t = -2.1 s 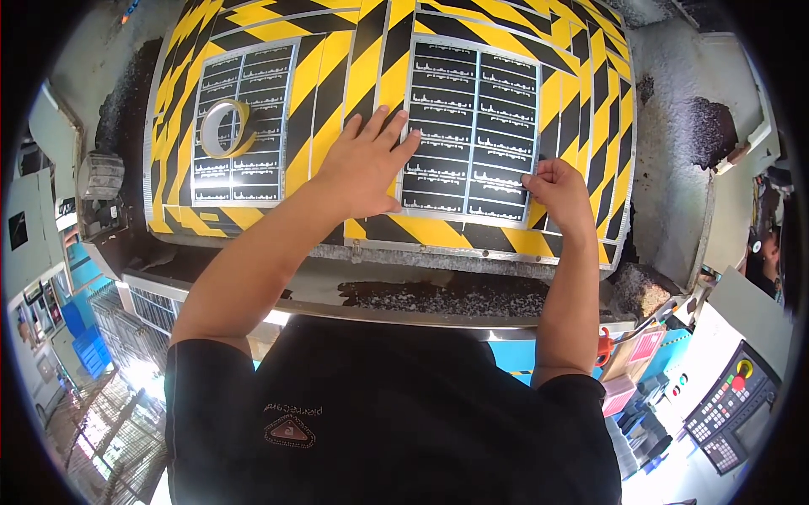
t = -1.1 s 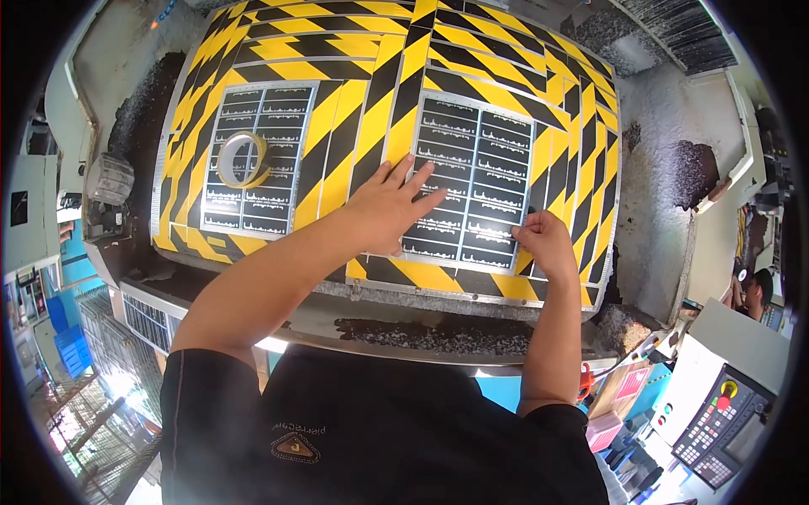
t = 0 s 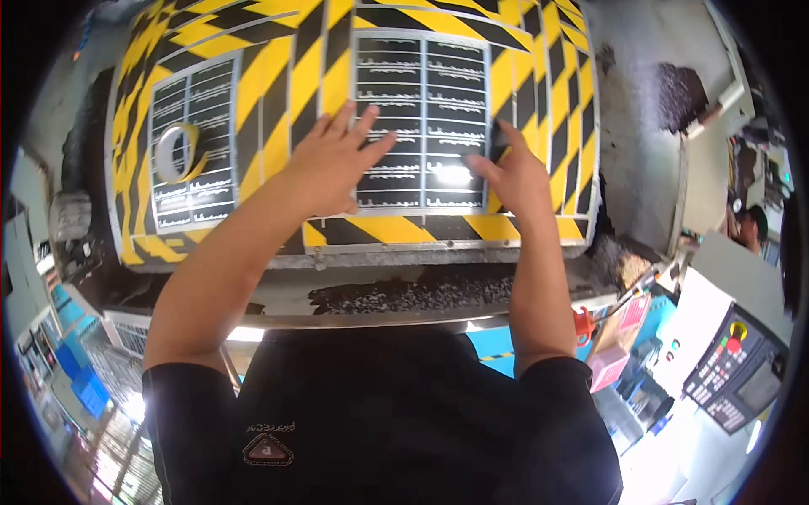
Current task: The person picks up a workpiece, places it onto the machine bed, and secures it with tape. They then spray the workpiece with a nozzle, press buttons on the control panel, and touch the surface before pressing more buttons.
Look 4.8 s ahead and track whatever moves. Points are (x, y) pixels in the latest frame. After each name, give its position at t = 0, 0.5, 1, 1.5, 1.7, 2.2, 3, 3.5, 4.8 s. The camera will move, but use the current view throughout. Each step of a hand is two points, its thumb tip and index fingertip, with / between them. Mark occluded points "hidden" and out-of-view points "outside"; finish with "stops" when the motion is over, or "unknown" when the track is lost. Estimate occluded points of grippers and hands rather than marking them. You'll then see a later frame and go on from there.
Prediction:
right hand: (472, 162)/(505, 134) (462, 178)/(497, 130) (461, 181)/(496, 130) (460, 182)/(495, 129) (459, 182)/(495, 129) (461, 180)/(496, 130) (461, 181)/(496, 130) (466, 181)/(502, 133) (467, 178)/(505, 128)

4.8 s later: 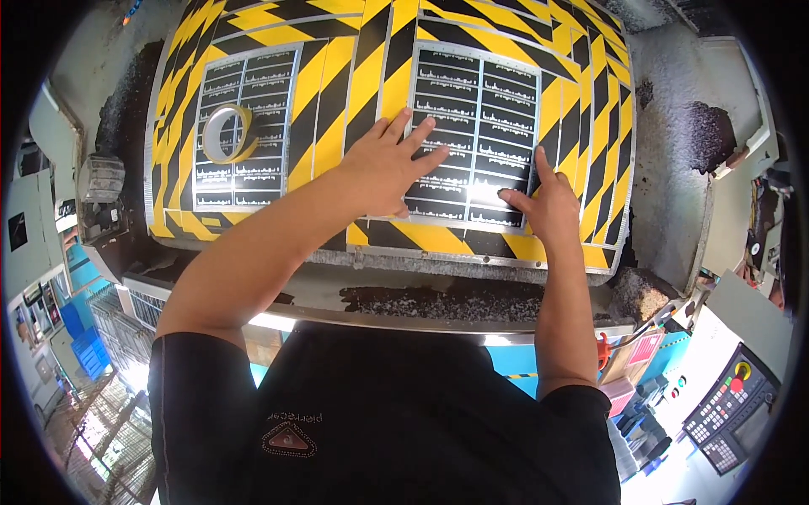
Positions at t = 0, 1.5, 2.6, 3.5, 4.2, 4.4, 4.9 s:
left hand: (399, 205)/(444, 150) (397, 207)/(458, 137) (384, 211)/(443, 138) (214, 269)/(203, 253) stops
right hand: (505, 195)/(544, 150) (508, 198)/(552, 153) (649, 307)/(668, 327) (656, 306)/(671, 316) stops

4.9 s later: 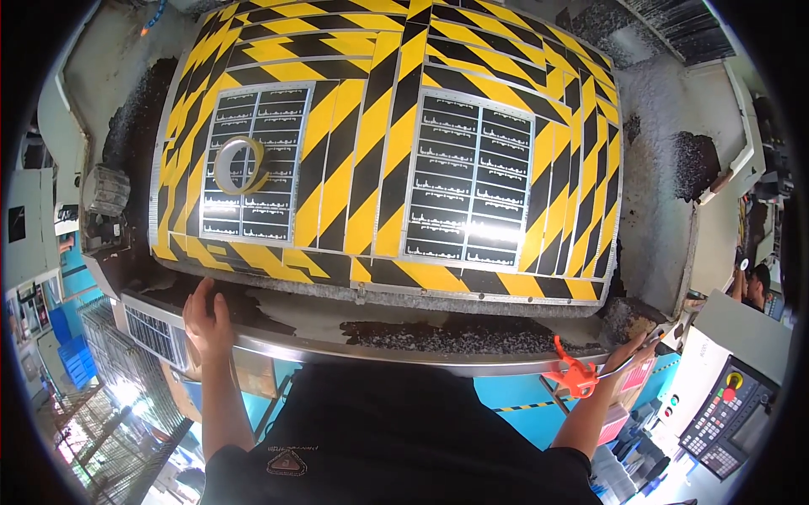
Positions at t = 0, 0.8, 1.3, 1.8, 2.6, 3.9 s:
left hand: (217, 295)/(208, 279) (217, 295)/(209, 278) (216, 286)/(209, 270) (298, 237)/(297, 207) (396, 238)/(420, 182) (389, 236)/(424, 189)
right hand: (644, 332)/(660, 339) (645, 331)/(659, 338) (567, 362)/(566, 362) (627, 357)/(637, 358) (651, 313)/(666, 315) (668, 332)/(695, 304)

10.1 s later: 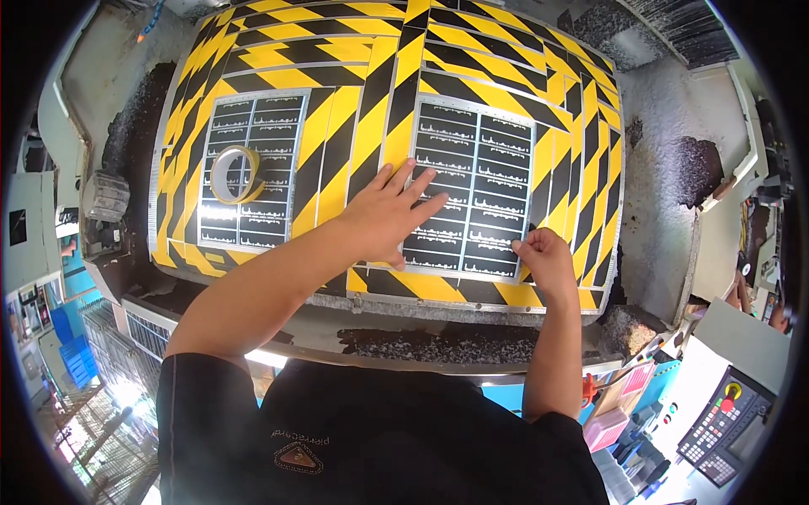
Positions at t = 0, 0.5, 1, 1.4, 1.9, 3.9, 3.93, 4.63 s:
right hand: (516, 244)/(524, 247) (516, 243)/(524, 247) (516, 243)/(524, 246) (520, 246)/(531, 245) (666, 313)/(687, 314) (497, 238)/(526, 191) stops

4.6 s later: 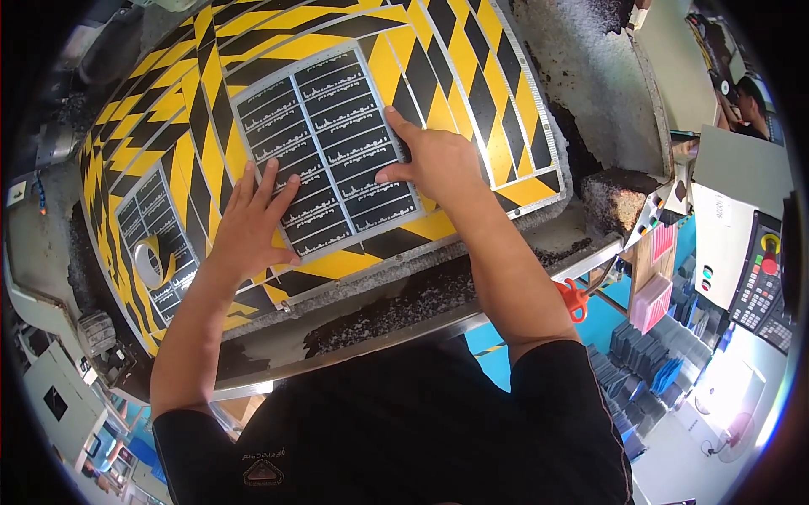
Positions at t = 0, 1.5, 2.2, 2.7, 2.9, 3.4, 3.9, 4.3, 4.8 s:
roll of yellow and black tape: (153, 263) (153, 263) (153, 263) (153, 263) (153, 263) (159, 258) (135, 302) (142, 412) (186, 415)
right hand: (382, 181)/(393, 112) (400, 175)/(425, 128) (654, 163)/(674, 150) (650, 204)/(683, 211) (629, 222)/(662, 229) (639, 216)/(660, 222) (635, 208)/(663, 216) (601, 231)/(640, 217) (591, 268)/(590, 265)

